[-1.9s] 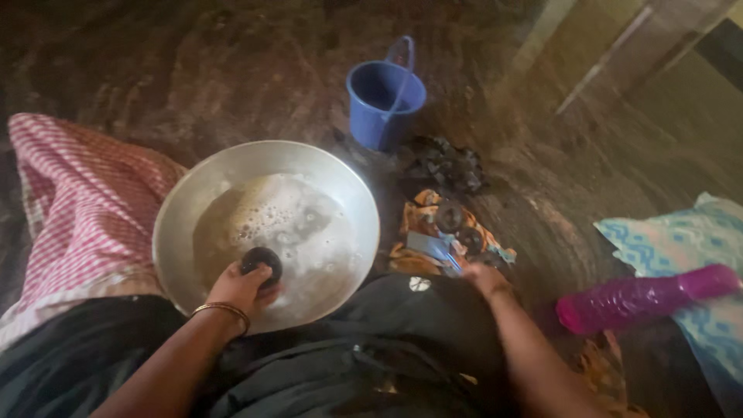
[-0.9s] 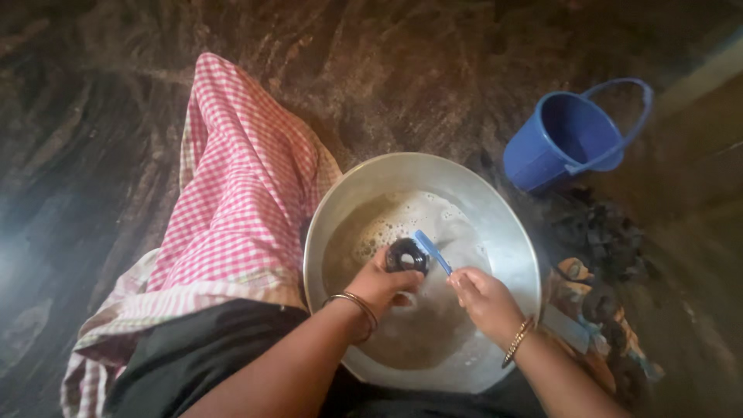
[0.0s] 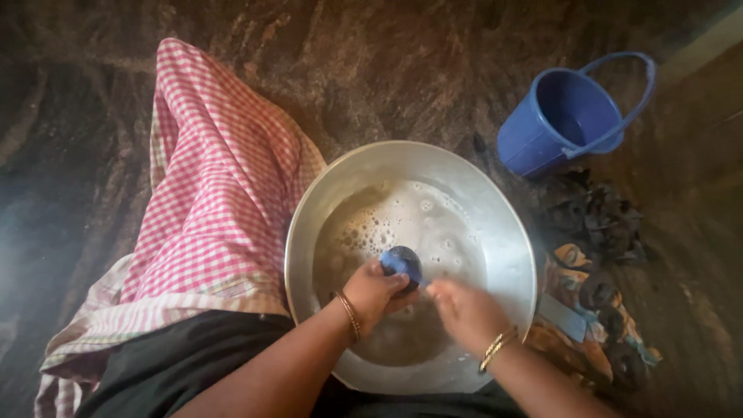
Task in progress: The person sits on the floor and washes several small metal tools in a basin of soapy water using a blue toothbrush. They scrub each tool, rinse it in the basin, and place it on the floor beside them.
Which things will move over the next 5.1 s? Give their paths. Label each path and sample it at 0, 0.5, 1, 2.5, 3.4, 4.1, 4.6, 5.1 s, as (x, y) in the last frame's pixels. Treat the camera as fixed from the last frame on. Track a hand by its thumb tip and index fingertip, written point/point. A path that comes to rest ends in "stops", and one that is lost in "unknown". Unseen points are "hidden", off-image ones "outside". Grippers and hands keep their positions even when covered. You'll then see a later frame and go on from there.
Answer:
blue toothbrush: (416, 280) (424, 268) (426, 263) (416, 276) (431, 256) (414, 274) (415, 276) (423, 263)

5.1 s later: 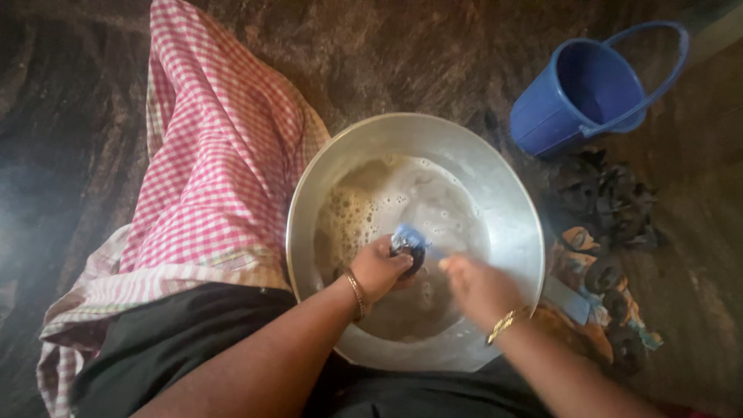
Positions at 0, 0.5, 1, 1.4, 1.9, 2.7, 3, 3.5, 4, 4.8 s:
blue toothbrush: (427, 247) (437, 239) (457, 226) (437, 245) (414, 263) (427, 237) (409, 266) (427, 239) (400, 258) (435, 242)
round black metal part: (407, 252) (409, 250) (406, 232) (400, 234) (394, 236) (399, 241) (401, 234) (397, 241) (383, 222) (406, 241)
left hand: (411, 256)/(412, 247) (411, 257)/(413, 252) (416, 248)/(413, 238) (414, 254)/(408, 234) (384, 216)/(393, 216) (397, 219)/(408, 232) (401, 210)/(417, 217) (396, 213)/(412, 228) (369, 194)/(396, 198) (418, 260)/(417, 248)
right hand: (447, 265)/(447, 262) (450, 267)/(448, 264) (470, 250)/(465, 253) (453, 265)/(454, 265) (429, 285)/(421, 280) (465, 246)/(462, 241) (418, 289)/(411, 291) (461, 244)/(462, 239) (414, 288)/(410, 312) (446, 259)/(442, 279)

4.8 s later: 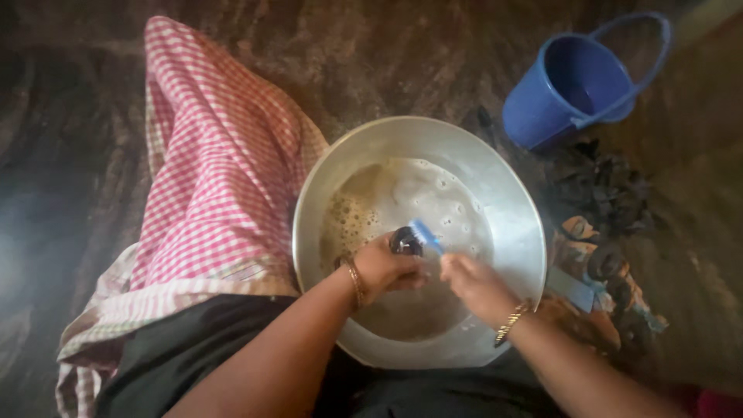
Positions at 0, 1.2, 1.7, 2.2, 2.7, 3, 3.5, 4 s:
blue toothbrush: (435, 244) (412, 265) (421, 258) (430, 244) stops
round black metal part: (406, 244) (404, 258) (404, 257) (410, 259) (405, 255) stops
left hand: (420, 262)/(418, 251) (414, 267)/(415, 268) (412, 262)/(415, 252) (413, 265)/(418, 257) (410, 261)/(412, 251) (408, 256)/(409, 245) (408, 258)/(412, 249) (411, 258)/(413, 252)
right hand: (447, 260)/(445, 279) (427, 268)/(429, 274) (432, 268)/(434, 276) (438, 264)/(438, 273) (432, 268)/(434, 274) stops

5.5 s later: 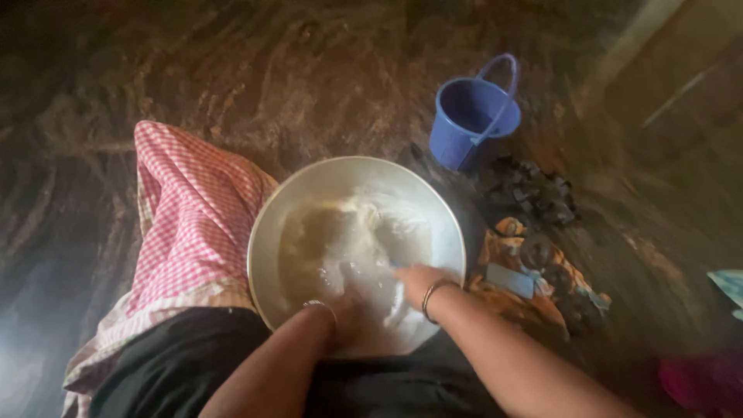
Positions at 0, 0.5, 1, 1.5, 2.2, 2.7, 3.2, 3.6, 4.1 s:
blue toothbrush: (395, 268) (401, 253) (389, 256) (402, 248) (409, 251) (498, 207) (585, 311) (589, 302) (576, 203)
round black metal part: hidden (339, 287) (355, 280) (376, 271) (401, 274) (467, 225) (551, 318) (546, 320) hidden
left hand: (359, 312)/(357, 305) (337, 264)/(334, 265) (349, 301)/(350, 288) (362, 272)/(367, 266) (372, 284)/(368, 261) (346, 321)/(339, 284) (351, 323)/(342, 310) (349, 310)/(339, 303) (345, 286)/(333, 283)
right hand: (413, 289)/(398, 276) (421, 273)/(406, 261) (405, 268)/(398, 265) (401, 274)/(400, 258) (412, 271)/(418, 261) (475, 232)/(486, 226) (567, 324)/(565, 322) (570, 313)/(575, 312) (555, 210)/(552, 218)

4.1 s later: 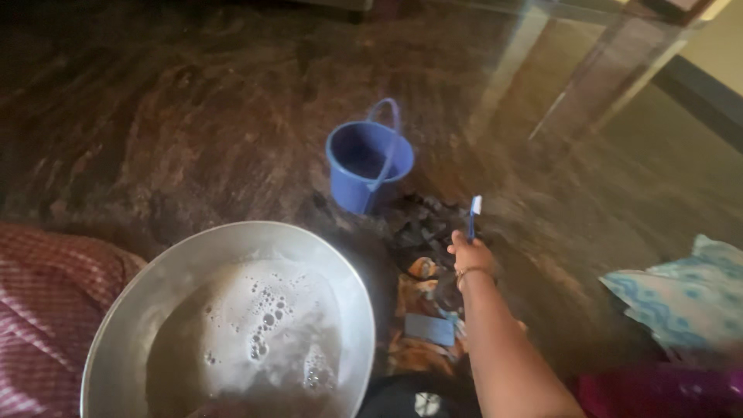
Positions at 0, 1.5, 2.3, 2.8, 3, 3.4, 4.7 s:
blue toothbrush: (472, 223) (340, 262) (428, 305) (466, 294) (391, 275) (315, 324) (325, 285)
black metal pronged ring: hidden (201, 379) (239, 361) (242, 358) (247, 374) (212, 391) (241, 338)
left hand: (235, 376)/(222, 373) (219, 345)/(220, 353) (256, 331)/(239, 324) (256, 339)/(238, 329) (255, 360)/(240, 350) (218, 392)/(217, 372) (218, 372)/(229, 343)
right hand: (455, 233)/(454, 241) (350, 304)/(343, 303) (442, 323)/(433, 310) (484, 316)/(486, 305) (422, 311)/(416, 295) (344, 333)/(329, 320) (350, 304)/(344, 288)

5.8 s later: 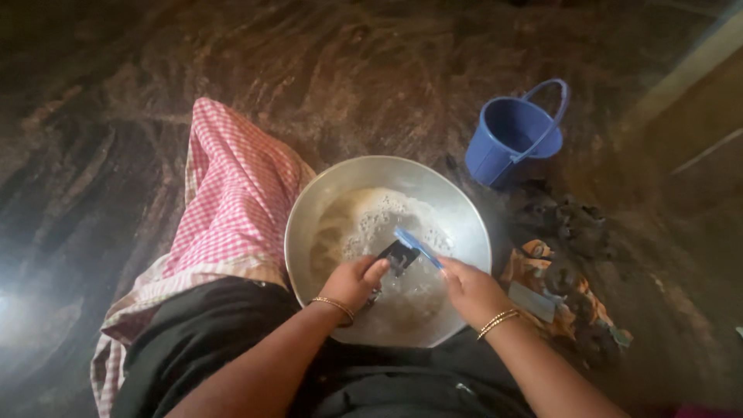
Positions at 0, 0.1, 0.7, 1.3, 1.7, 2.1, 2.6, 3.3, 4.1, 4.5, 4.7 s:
blue toothbrush: (425, 252) (424, 253) (424, 258) (425, 260) (406, 272) (417, 256) (397, 240) (389, 216) (410, 223) (419, 234) (415, 222)
black metal pronged ring: (389, 266) (387, 264) (389, 266) (391, 266) (382, 270) (376, 253) (367, 251) (372, 247) stops
left hand: (384, 263)/(379, 271) (383, 262)/(379, 269) (388, 268)/(380, 273) (386, 268)/(377, 279) (375, 261)/(371, 265) (366, 251)/(366, 267) (352, 237)/(361, 256) (358, 226)/(371, 243) (373, 232)/(381, 245) (364, 226)/(376, 237) (366, 228)/(376, 240)
right hand: (445, 272)/(442, 259) (442, 278)/(439, 265) (438, 286)/(435, 276) (435, 290)/(432, 284) (427, 285)/(423, 271) (436, 287)/(435, 274) (414, 266)/(412, 252) (405, 236)/(404, 222) (428, 252)/(429, 241) (430, 251)/(432, 239) (434, 255)/(436, 246)

